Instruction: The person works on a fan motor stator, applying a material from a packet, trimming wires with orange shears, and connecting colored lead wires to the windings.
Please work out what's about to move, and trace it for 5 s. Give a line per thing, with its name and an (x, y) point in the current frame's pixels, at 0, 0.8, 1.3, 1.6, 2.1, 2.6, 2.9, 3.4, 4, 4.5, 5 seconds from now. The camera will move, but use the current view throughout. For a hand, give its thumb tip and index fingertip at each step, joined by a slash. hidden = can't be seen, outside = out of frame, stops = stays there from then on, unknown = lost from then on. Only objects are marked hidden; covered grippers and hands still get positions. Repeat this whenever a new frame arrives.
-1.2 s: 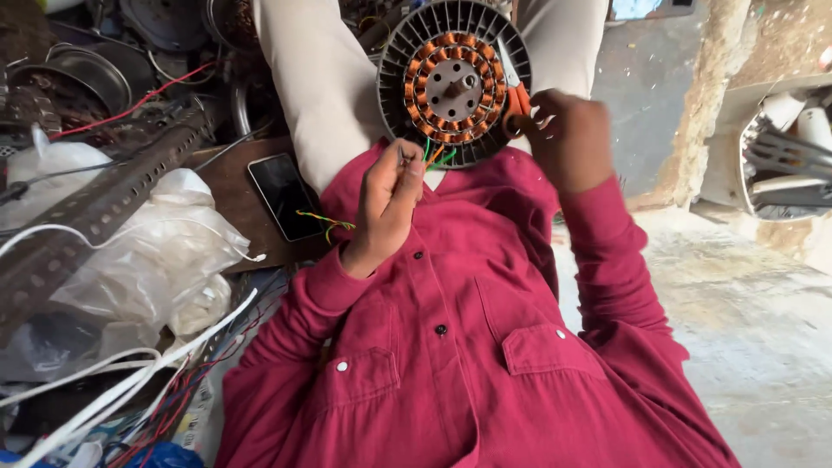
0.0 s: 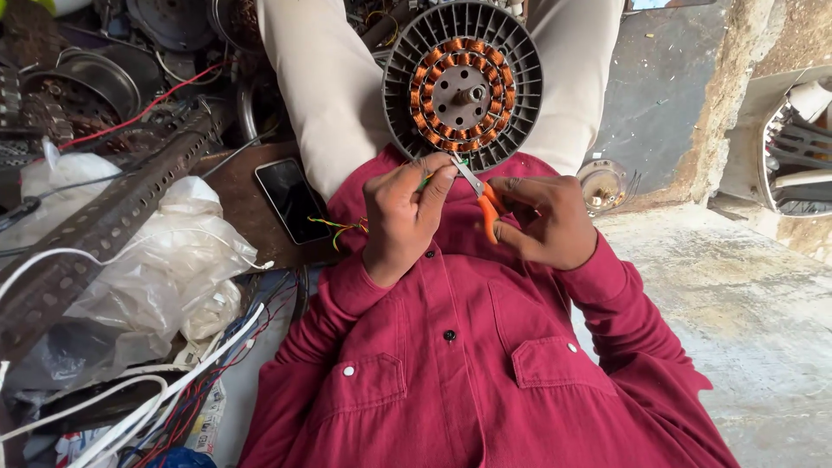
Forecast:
orange-handled scissors: (482, 199) (497, 205) (470, 209) (470, 200) (466, 199) (467, 208) (464, 203) (458, 197) (526, 91) (505, 105) (515, 98)
green, yellow and orange lead wires: (429, 179) (427, 183) (429, 167) (416, 173) (408, 171) (402, 162) (402, 161) (402, 164) (404, 182) (415, 187) (436, 203)
left hand: (450, 166)/(446, 156) (444, 178)/(453, 172) (422, 173)/(435, 171) (434, 177)/(439, 168) (432, 171)/(441, 163) (409, 161)/(425, 164) (411, 164)/(426, 167) (420, 162)/(425, 153) (429, 184)/(438, 187) (437, 185)/(450, 194) (455, 196)/(460, 207)
right hand: (494, 226)/(493, 182) (498, 226)/(502, 193) (467, 237)/(470, 204) (480, 228)/(477, 190) (476, 224)/(475, 184) (468, 234)/(465, 199) (467, 228)/(457, 196) (463, 218)/(455, 186) (529, 110)/(535, 90) (509, 141)/(513, 113) (615, 143)/(630, 141)

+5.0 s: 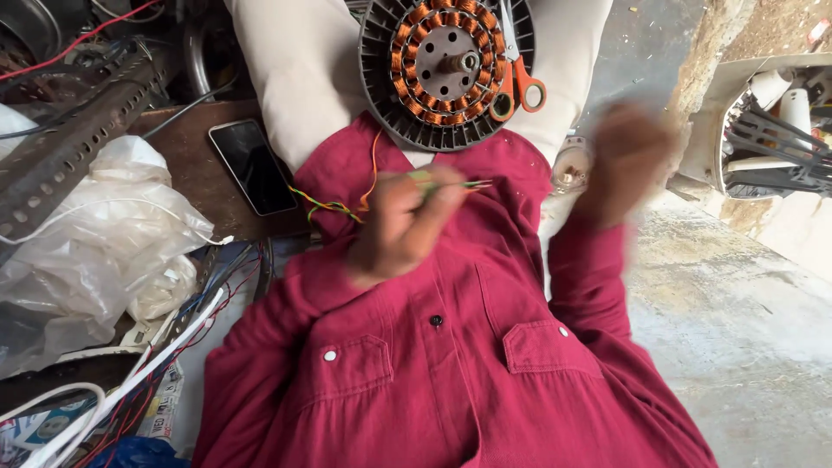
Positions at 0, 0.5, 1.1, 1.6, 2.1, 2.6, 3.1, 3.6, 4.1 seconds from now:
green, yellow and orange lead wires: (429, 189) (460, 183) (427, 166) (432, 175) (447, 184) (414, 190) (437, 187) (428, 202) (359, 253)
left hand: (451, 181)/(455, 193) (473, 179)/(472, 184) (447, 162)/(450, 179) (455, 170)/(461, 182) (449, 191)/(459, 178) (440, 185)/(447, 171) (444, 197)/(438, 201) (433, 207)/(436, 204) (499, 304)/(492, 298)
right hand: (612, 128)/(627, 127) (499, 179)/(509, 152) (596, 122)/(616, 86) (479, 175)/(492, 157) (466, 179)/(476, 173) (481, 195)/(457, 179) (451, 201)/(450, 201) (451, 201)/(450, 210) (266, 160)/(242, 135)

